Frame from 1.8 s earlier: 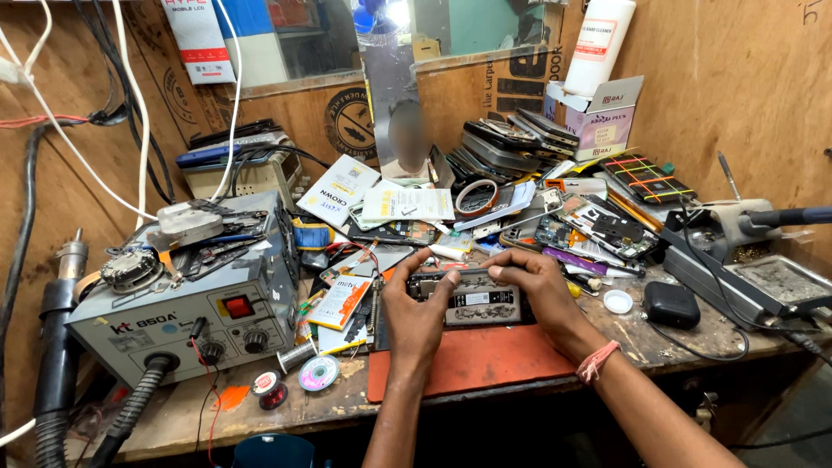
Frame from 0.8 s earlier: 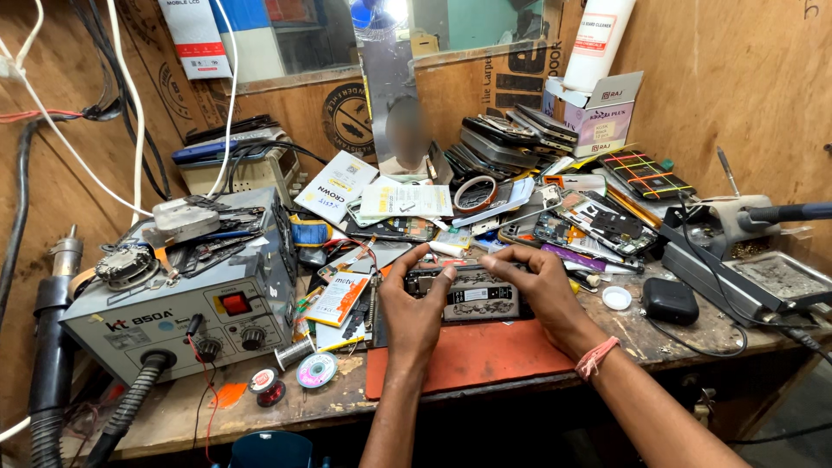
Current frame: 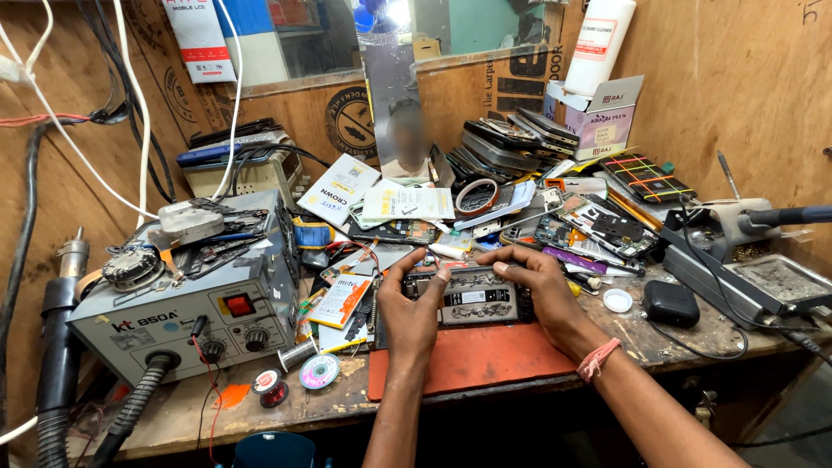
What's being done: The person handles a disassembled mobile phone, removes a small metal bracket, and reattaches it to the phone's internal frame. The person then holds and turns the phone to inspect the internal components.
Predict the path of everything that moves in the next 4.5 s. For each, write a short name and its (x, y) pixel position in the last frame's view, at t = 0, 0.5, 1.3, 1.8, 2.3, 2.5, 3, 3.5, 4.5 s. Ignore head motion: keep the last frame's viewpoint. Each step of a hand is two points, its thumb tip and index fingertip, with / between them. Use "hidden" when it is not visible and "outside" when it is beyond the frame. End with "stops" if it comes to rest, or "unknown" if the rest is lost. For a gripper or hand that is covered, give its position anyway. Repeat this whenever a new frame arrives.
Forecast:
left hand: (446, 272)/(425, 251) (432, 267)/(422, 251) (458, 282)/(448, 252) (470, 272)/(441, 246) (481, 286)/(449, 242) (469, 285)/(444, 245) (459, 273)/(435, 256) (442, 275)/(433, 254) (454, 296)/(443, 255)
right hand: (497, 267)/(481, 264) (496, 264)/(487, 260) (486, 269)/(498, 266) (473, 271)/(509, 275) (467, 276)/(520, 278) (472, 272)/(509, 273) (528, 246)/(503, 259) (505, 261)/(502, 265) (505, 262)/(502, 264)

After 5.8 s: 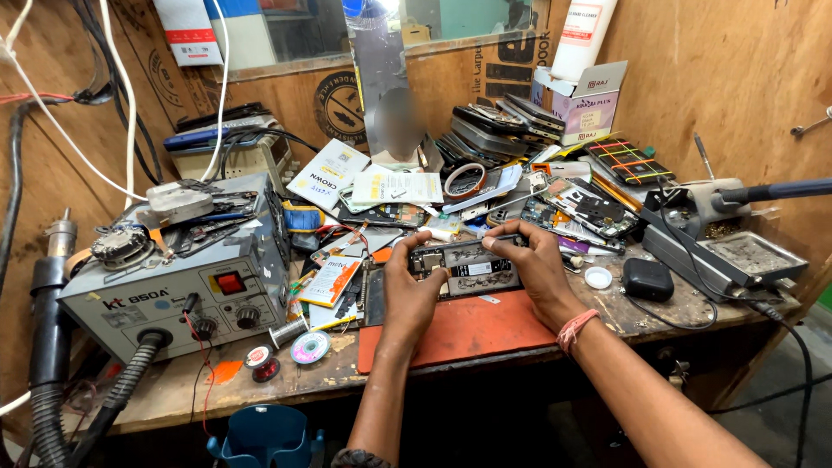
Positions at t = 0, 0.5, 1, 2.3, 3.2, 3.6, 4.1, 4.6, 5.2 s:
right hand: (489, 243)/(488, 242) (488, 245)/(488, 242) (458, 280)/(480, 233) stops

